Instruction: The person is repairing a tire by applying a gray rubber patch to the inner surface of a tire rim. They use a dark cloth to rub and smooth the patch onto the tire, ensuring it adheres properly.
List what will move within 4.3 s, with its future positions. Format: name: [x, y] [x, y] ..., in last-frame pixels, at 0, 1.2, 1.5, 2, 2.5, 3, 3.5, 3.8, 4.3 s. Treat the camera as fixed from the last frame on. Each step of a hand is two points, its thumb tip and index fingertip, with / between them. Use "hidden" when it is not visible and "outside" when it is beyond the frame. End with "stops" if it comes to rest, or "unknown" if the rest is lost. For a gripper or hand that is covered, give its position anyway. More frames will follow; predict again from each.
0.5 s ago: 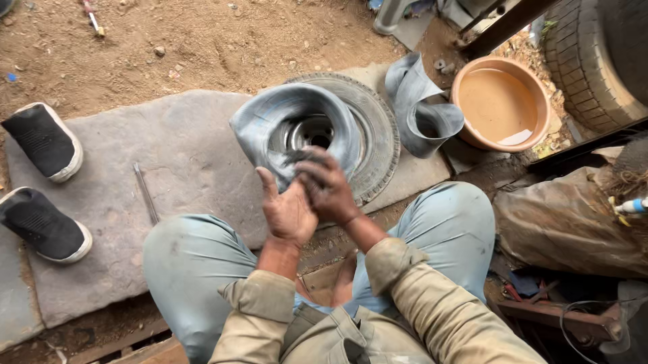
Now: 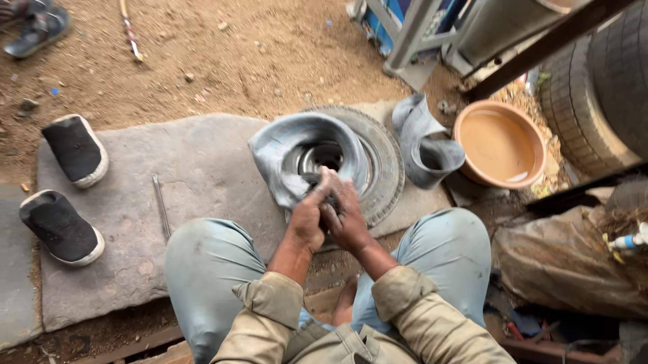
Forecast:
small dark cloth: [331, 200] [355, 174] [359, 186] [369, 176] [403, 185] [378, 193] [381, 183] [390, 184] [387, 177]
left hand: [320, 178]/[332, 176] [357, 183]/[356, 166] [364, 193]/[361, 181] [377, 184]/[370, 173] [403, 192]/[396, 179] [384, 202]/[376, 189] [386, 189]/[377, 178] [393, 190]/[385, 178] [393, 186]/[386, 177]
right hand: [321, 203]/[325, 173] [431, 255]/[413, 242] [456, 335]/[459, 308] outside outside outside outside [430, 335]/[425, 323] [421, 310]/[417, 298]

